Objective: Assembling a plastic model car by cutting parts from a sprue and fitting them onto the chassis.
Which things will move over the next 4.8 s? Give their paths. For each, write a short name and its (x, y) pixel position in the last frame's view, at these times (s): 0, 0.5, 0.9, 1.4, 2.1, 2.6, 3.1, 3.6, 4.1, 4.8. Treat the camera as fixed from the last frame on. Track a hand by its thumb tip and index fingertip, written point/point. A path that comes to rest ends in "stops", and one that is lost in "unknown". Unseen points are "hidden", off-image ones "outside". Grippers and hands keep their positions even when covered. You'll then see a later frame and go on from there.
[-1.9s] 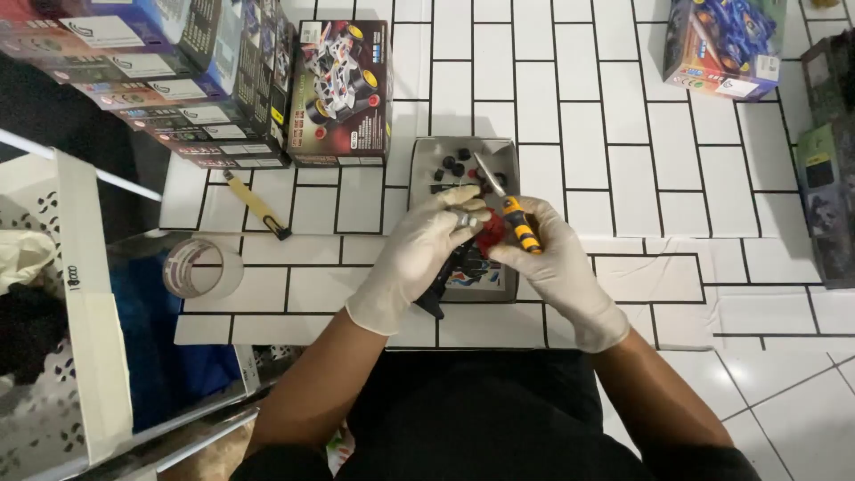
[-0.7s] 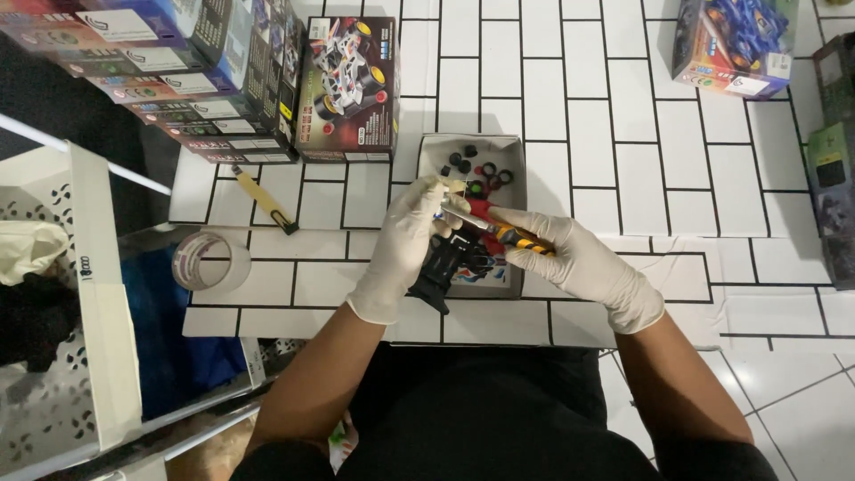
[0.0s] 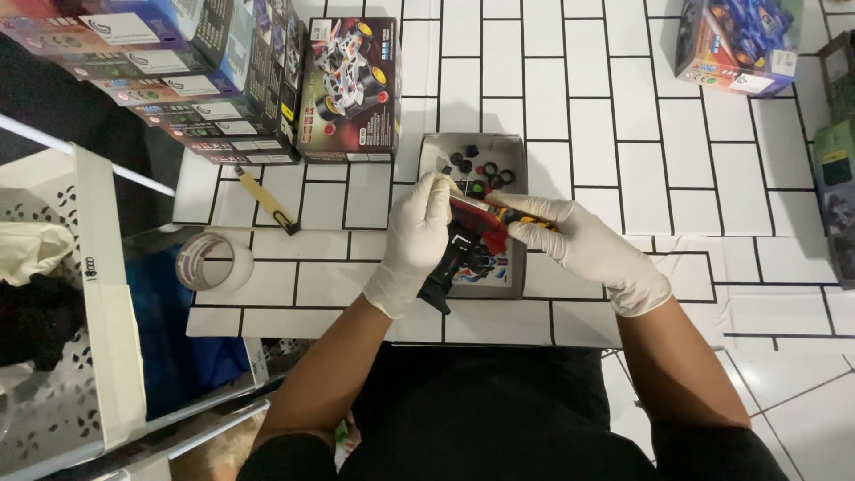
yellow-and-black pliers: (502, 214) (473, 221) (476, 215) (588, 216) (583, 203) (581, 242) stops
small grey motor assembly: (448, 194) (448, 183) (460, 161) (457, 165) (469, 184) (469, 184) hidden hidden hidden hidden
black model car chassis: (452, 265) (452, 265) (452, 265) (452, 265) (457, 244) (451, 265) (446, 224) (447, 226) (416, 218) (434, 220)
left hand: (441, 182)/(455, 195) (433, 172)/(447, 184) (447, 167)/(454, 148) (455, 177)/(446, 141) (456, 245)/(437, 230) (452, 223)/(461, 194) (414, 186)/(486, 192) (437, 230)/(436, 190) (380, 169)/(441, 168) (417, 161)/(429, 187)
right hand: (502, 226)/(488, 197) (475, 243)/(473, 210) (472, 244)/(483, 208) (568, 234)/(590, 206) (553, 246)/(558, 214) (490, 249)/(489, 217) (483, 265)/(494, 234) (465, 261)/(456, 249) (475, 215)/(471, 196) (445, 250)/(434, 237)

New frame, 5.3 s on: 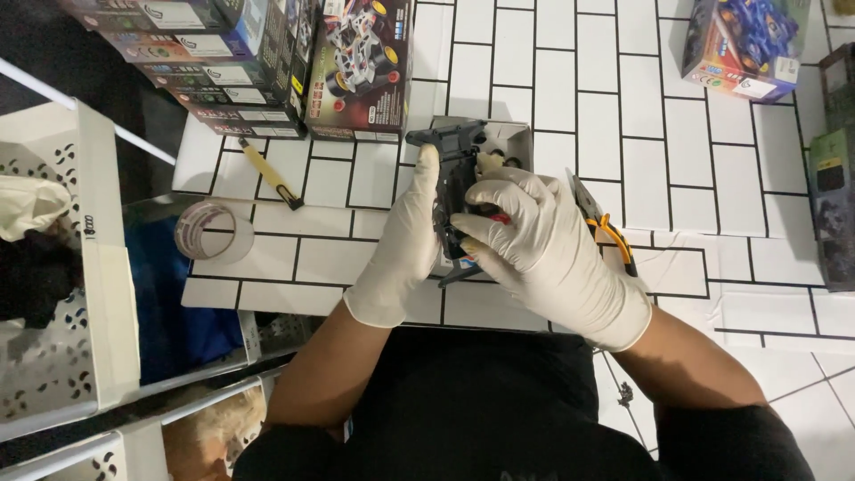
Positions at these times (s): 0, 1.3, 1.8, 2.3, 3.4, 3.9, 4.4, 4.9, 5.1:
black model car chassis: (454, 194) (453, 196) (457, 195) (459, 202) (456, 210) (496, 200) (513, 201) (391, 239) (386, 246)
grey cardboard tray of loose parts: (480, 200) (480, 200) (480, 200) (480, 200) (477, 199) (520, 181) (543, 184) (413, 222) (403, 230)
green box lid with white race car art: hidden hidden hidden hidden hidden (519, 186) (544, 187) (528, 183) (528, 183)
left hand: (430, 134)/(464, 160) (438, 144)/(494, 141) (429, 134)/(468, 170) (456, 139)/(487, 165) (434, 202)/(417, 180) (466, 186)/(455, 172) (481, 170)/(475, 152) (350, 213)/(345, 202) (351, 231)/(345, 222)
right hand: (470, 238)/(460, 223) (456, 225)/(464, 223) (477, 215)/(475, 221) (465, 223)/(473, 228) (510, 219)/(537, 224) (574, 185)/(579, 185) (599, 189)/(608, 187) (466, 212)/(472, 209) (450, 223)/(455, 216)

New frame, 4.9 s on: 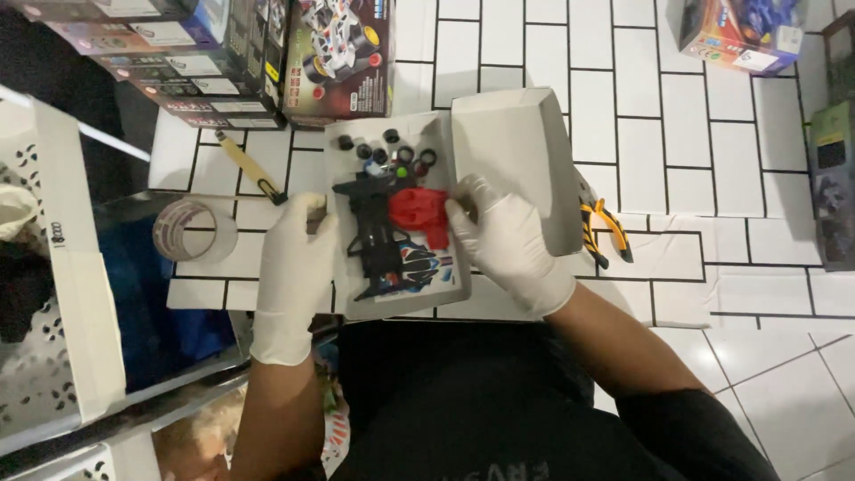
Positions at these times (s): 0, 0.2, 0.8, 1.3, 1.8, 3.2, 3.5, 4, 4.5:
black model car chassis: (375, 234) (371, 241) (463, 206) hidden hidden hidden hidden hidden hidden
grey cardboard tray of loose parts: (397, 216) (388, 224) (481, 190) (485, 255) hidden hidden hidden hidden hidden
green box lid with white race car art: (516, 171) (516, 171) (613, 114) (497, 138) (484, 195) (504, 196) (505, 195) (502, 195) (504, 187)
left hand: (330, 210)/(325, 197) (334, 226)/(328, 217) (440, 194)/(422, 168) (491, 197)/(446, 154) (461, 288)/(428, 224) (469, 286)/(468, 238) (466, 282)/(468, 243) (456, 284)/(469, 243) (454, 267)/(442, 246)
right hand: (452, 204)/(458, 201) (437, 215)/(442, 208) (653, 162)/(635, 146) (567, 191)/(569, 169) (555, 231)/(553, 217) (553, 274)/(554, 268) (542, 271)/(548, 258) (544, 271)/(558, 246) (477, 296)/(458, 238)

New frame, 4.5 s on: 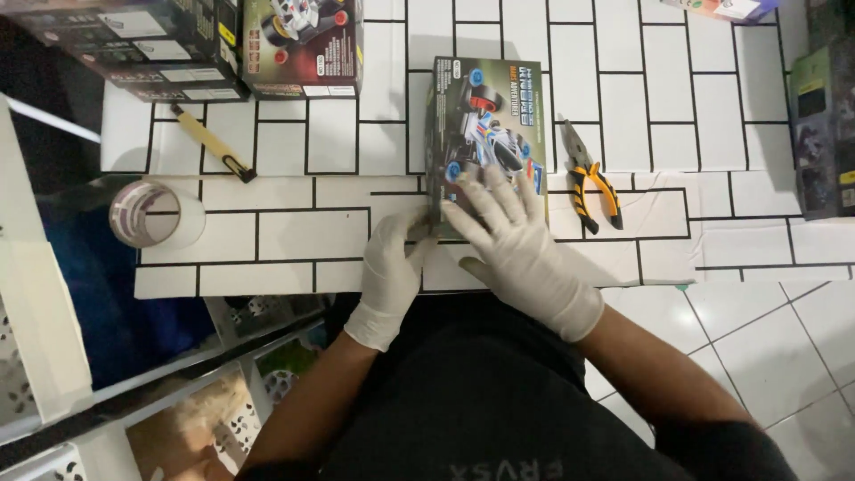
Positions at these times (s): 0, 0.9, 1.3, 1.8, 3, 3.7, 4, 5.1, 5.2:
green box lid with white race car art: (488, 144) (486, 137) (494, 130) (443, 68) outside stops
box lid with blue race car art: (728, 8) (728, 8) (728, 8) (728, 8) outside (507, 6) (495, 123) (411, 100) (381, 98)
left hand: (439, 238)/(426, 215) (436, 234)/(407, 181) (450, 218)/(446, 193) (407, 167)/(384, 110) (415, 94)/(379, 24) (488, 91)/(459, 56) (463, 178)/(432, 148) (434, 211)/(384, 171) (417, 213)/(370, 184)
right hand: (465, 267)/(442, 205) (443, 227)/(419, 211) (483, 208)/(511, 153) (472, 145)/(487, 85) outside (524, 70)/(556, 64) (493, 194)/(530, 181) (521, 185)/(534, 181) (540, 184)/(542, 183)

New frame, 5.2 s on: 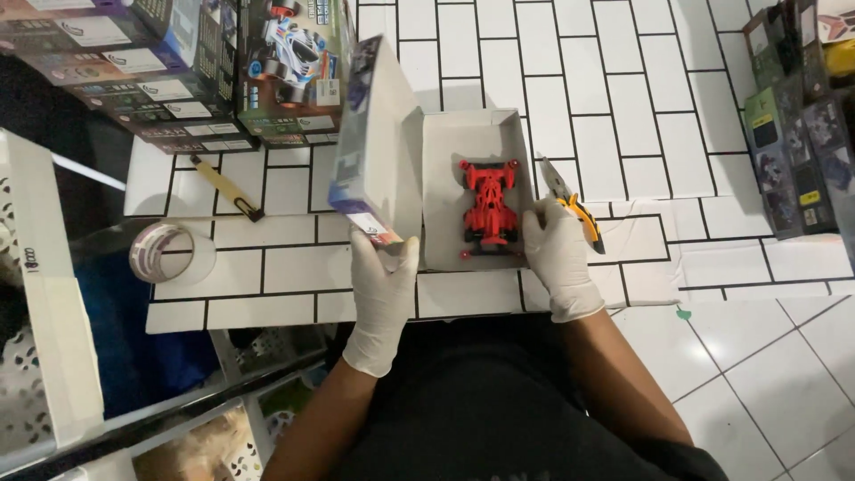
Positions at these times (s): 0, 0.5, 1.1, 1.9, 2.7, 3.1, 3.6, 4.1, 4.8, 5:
box lid with blue race car art: (377, 144) (439, 180) (446, 107) (446, 107) hidden hidden hidden hidden hidden hidden
grey cardboard box tray: (474, 191) (558, 180) (469, 186) (462, 183) stops
red model car: (489, 206) (568, 208) (476, 160) (469, 157) (461, 170) (454, 175) (446, 191) (441, 196) (448, 197) (451, 197)
left hand: (412, 243)/(369, 219) (471, 259)/(480, 252) (452, 275)/(411, 205) (443, 260)/(420, 215) (451, 150)/(458, 150) (455, 188)/(448, 163) (450, 204)/(439, 184) (443, 202)/(434, 190) (459, 198)/(455, 190) (459, 199)/(453, 187)
right hand: (525, 215)/(527, 214) (631, 210)/(615, 176) (530, 185)/(529, 171) (507, 261)/(514, 198) (483, 186)/(483, 186) (499, 146)/(500, 143) (471, 160)/(471, 155) (461, 165)/(456, 157) (442, 146)/(447, 145) (444, 144)/(449, 143)

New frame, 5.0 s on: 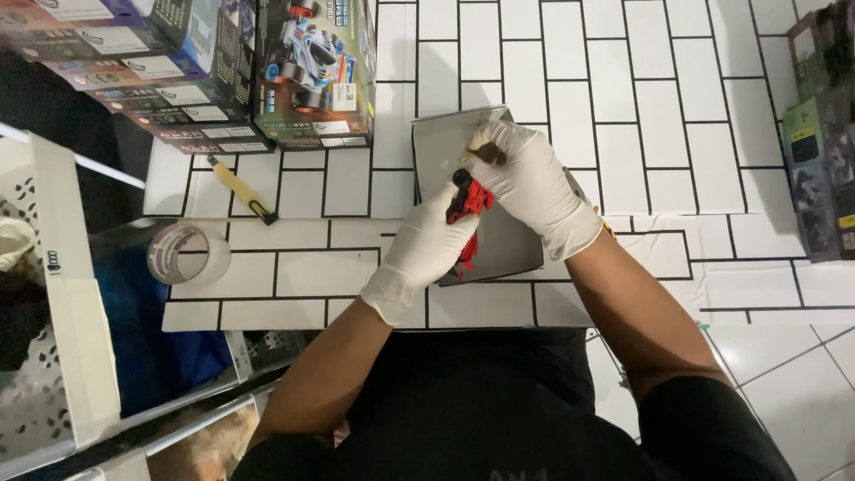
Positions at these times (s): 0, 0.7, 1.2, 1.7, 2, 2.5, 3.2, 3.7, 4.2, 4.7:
red model car: (468, 210) (438, 179) (441, 181) (425, 175) (436, 176) (433, 174) (445, 163) (455, 159) (447, 162) (446, 162)
left hand: (475, 213)/(470, 198) (449, 168)/(445, 150) (456, 171)/(448, 161) (437, 154)/(425, 152) (456, 162)/(439, 147) (456, 162)/(442, 147) (476, 155)/(460, 148) (484, 154)/(459, 143) (468, 163)/(453, 142) (470, 169)/(456, 147)
right hand: (462, 154)/(468, 154) (481, 215)/(495, 210) (471, 220)/(488, 220) (490, 225)/(498, 218) (489, 206)/(496, 207) (479, 214)/(484, 202) (462, 233)/(469, 228) (467, 236)/(472, 226) (474, 214)/(482, 203) (467, 211)/(459, 207)

